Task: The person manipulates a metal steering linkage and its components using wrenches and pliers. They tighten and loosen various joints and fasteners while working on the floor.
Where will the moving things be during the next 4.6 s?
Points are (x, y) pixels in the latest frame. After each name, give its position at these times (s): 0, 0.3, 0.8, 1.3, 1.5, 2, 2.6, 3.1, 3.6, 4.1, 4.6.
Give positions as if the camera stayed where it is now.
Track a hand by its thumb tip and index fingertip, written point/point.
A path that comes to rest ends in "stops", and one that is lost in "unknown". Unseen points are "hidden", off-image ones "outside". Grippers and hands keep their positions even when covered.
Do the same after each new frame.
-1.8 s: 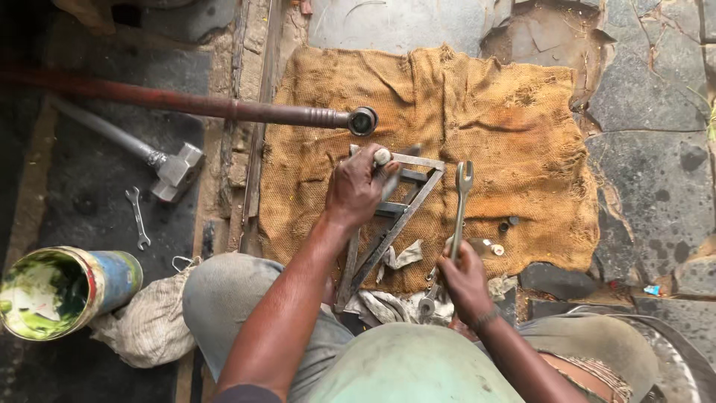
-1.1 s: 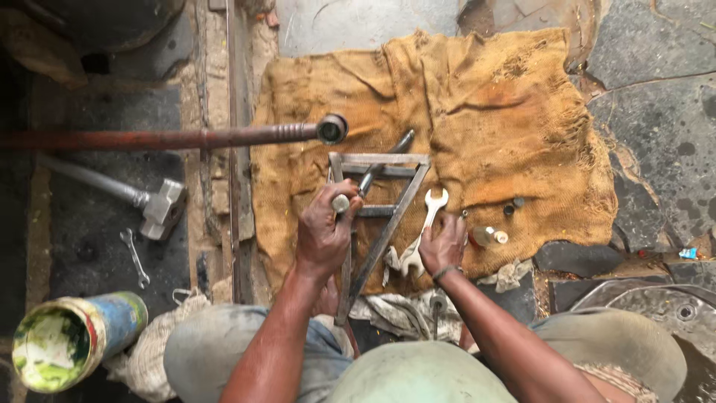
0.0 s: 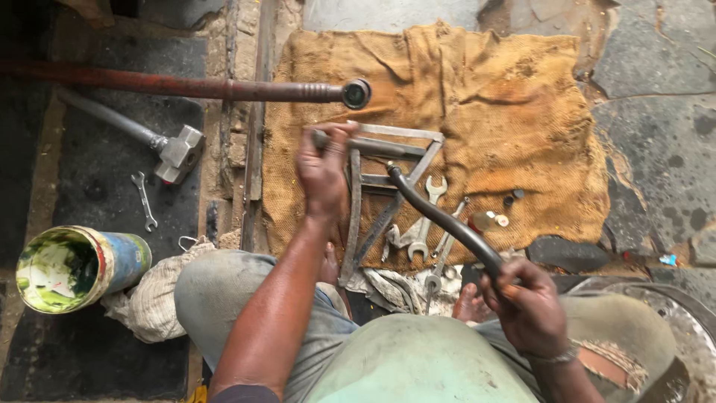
black rubber hose with metal end fittings: (445, 221) (462, 241) (449, 226) (427, 233) (423, 240) (419, 241) (417, 261) (418, 229) (427, 230) (434, 229) (430, 240)
long steel punch rod: (327, 142) (292, 148) (330, 174) stops
left hand: (340, 130)/(344, 129) (278, 129)/(276, 127) (338, 162)/(359, 146) (350, 185)/(386, 165) (354, 184)/(385, 173) (368, 179)/(389, 171) (370, 178)/(392, 164) (387, 185)/(394, 177) (409, 205)/(416, 189) (410, 201)/(417, 192) (401, 203)/(422, 204)
right hand: (508, 290)/(506, 281) (581, 325)/(563, 319) (566, 281)/(540, 260) (487, 283)/(482, 270) (473, 284)/(471, 279) (441, 269)/(447, 270) (420, 258)/(403, 260) (398, 229)/(398, 228) (412, 234)/(413, 228) (414, 232)/(417, 226) (417, 240)/(431, 238)

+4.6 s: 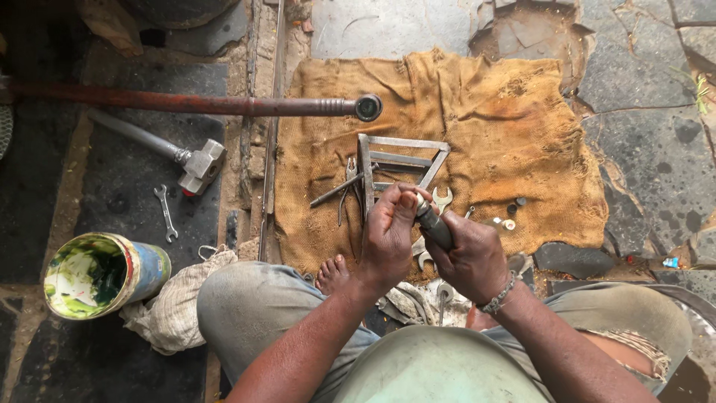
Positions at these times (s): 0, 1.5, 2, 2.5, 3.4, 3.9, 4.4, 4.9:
black rubber hose with metal end fittings: (437, 232) (364, 271) (367, 279) (375, 266) (350, 255) (339, 265) (345, 248) (345, 244)
large open-ended steel wrench: (447, 264) (447, 264) (447, 264) (447, 264) (435, 267) (462, 177) (391, 203) (385, 180)
left hand: (409, 195)/(428, 198) (377, 204)/(380, 198) (394, 234)/(399, 235) (400, 234)/(400, 234) (360, 219)/(350, 213) (360, 209)/(352, 200) (365, 209)/(360, 202) (364, 207)/(359, 201)
right hand: (425, 234)/(438, 232) (446, 243)/(438, 236) (466, 226)/(458, 222) (467, 225)/(464, 226) (432, 260)/(436, 262) (440, 191)/(437, 192) (412, 229)/(410, 227) (410, 212)/(402, 204)

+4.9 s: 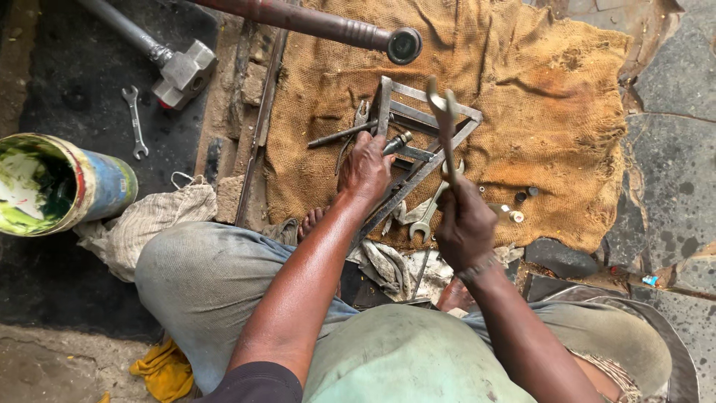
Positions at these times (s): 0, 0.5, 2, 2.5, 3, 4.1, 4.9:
black rubber hose with metal end fittings: (356, 196) (355, 195) (357, 199) (356, 198) (340, 198) (338, 203) (344, 213)
large open-ended steel wrench: (449, 157) (413, 152) (422, 161) (442, 159) (587, 150) (628, 172) (427, 187)
left hand: (388, 160)/(384, 151) (385, 157)/(383, 154) (392, 163)/(391, 152) (391, 166)/(391, 156) (385, 164)/(385, 152) (385, 163)/(386, 147) (383, 175)/(385, 158)
right hand: (451, 190)/(443, 177) (425, 173)/(427, 183) (432, 177)/(432, 191) (447, 183)/(436, 193) (515, 176)/(505, 176) (518, 179)/(512, 174) (438, 204)/(434, 197)

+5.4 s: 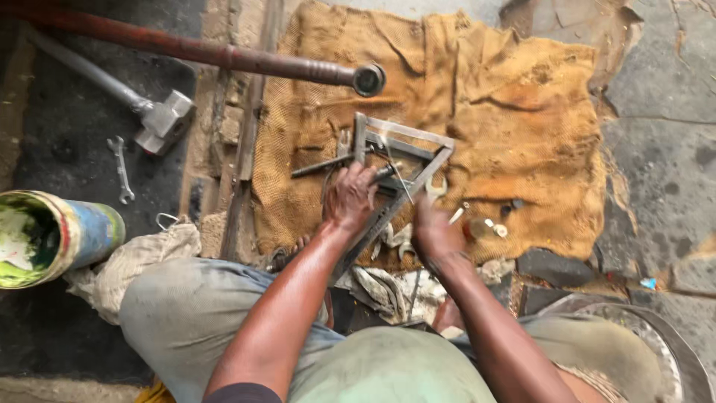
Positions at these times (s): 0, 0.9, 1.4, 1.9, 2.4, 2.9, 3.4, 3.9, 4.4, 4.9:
black rubber hose with metal end fittings: (336, 224) (346, 208) (384, 249) (380, 262) (352, 264) (338, 251) (338, 243) (341, 237) stops
large open-ended steel wrench: (405, 188) (438, 181) (500, 183) (491, 185) (465, 191) (397, 194) (389, 189) (412, 177) (406, 184) (425, 169)
left hand: (372, 189)/(375, 172) (374, 185)/(379, 162) (419, 236)/(425, 204) (420, 244)/(421, 216) (389, 216)/(386, 196) (365, 208)/(367, 187) (364, 207)/(365, 187) (367, 204)/(365, 183) (369, 202)/(367, 184) (368, 197)/(362, 190)
right hand: (432, 218)/(432, 215) (439, 216)/(438, 215) (463, 217)/(472, 204) (455, 219)/(462, 209) (453, 214)/(450, 216) (407, 212)/(408, 216) (409, 205)/(406, 221) (423, 209)/(424, 190) (422, 217)/(418, 192) (434, 208)/(435, 181)

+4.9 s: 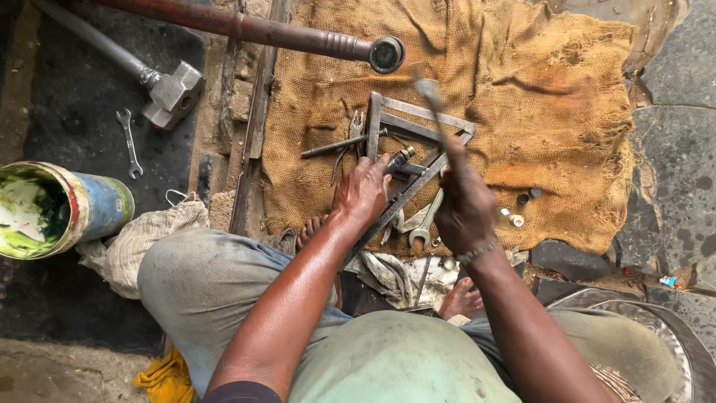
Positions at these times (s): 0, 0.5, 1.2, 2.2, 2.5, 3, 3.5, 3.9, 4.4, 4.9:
black rubber hose with metal end fittings: (358, 210) (359, 206) (358, 208) (357, 214) (358, 214) (359, 218) (357, 211) (355, 214) (355, 219) (388, 221)
large open-ended steel wrench: (444, 140) (413, 159) (434, 144) (411, 166) (450, 150) (420, 164) (419, 163) (472, 150) (453, 176) (460, 173)
left hand: (384, 171)/(378, 165) (386, 175)/(385, 163) (386, 180)/(386, 156) (383, 183)/(383, 160) (384, 184)/(384, 159) (383, 184)/(386, 158) (384, 184)/(387, 159) (381, 185)/(383, 157) (383, 185)/(385, 156) (417, 188)/(418, 154)
right hand: (452, 181)/(454, 151) (441, 200)/(418, 162) (442, 173)/(441, 143) (428, 187)/(419, 158) (446, 182)/(447, 155) (435, 186)/(427, 155) (439, 199)/(426, 162) (454, 178)/(467, 151) (446, 197)/(446, 182) (441, 190)/(445, 181)

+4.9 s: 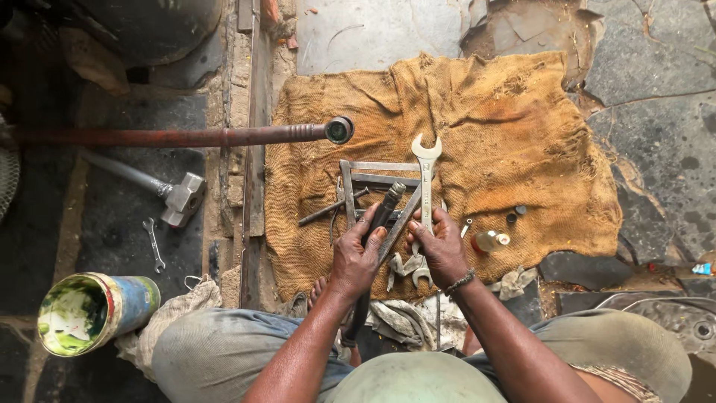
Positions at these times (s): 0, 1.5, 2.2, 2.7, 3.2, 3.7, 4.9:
black rubber hose with metal end fittings: (365, 263) (347, 285) (346, 285) (348, 284) (347, 279) (349, 277) (387, 253)
large open-ended steel wrench: (426, 207) (383, 215) (390, 205) (392, 204) (412, 210) (432, 257) (418, 243)
left hand: (383, 229)/(377, 200) (367, 229)/(359, 237) (367, 230)/(363, 249) (370, 229)/(364, 248) (369, 227)/(364, 244) (356, 220)/(357, 233) (349, 194)/(371, 194)
right hand: (413, 226)/(416, 218) (400, 226)/(397, 222) (396, 208)/(394, 212) (407, 219)/(410, 224) (427, 231)/(428, 238) (429, 264)/(430, 270) (396, 289)/(396, 284)

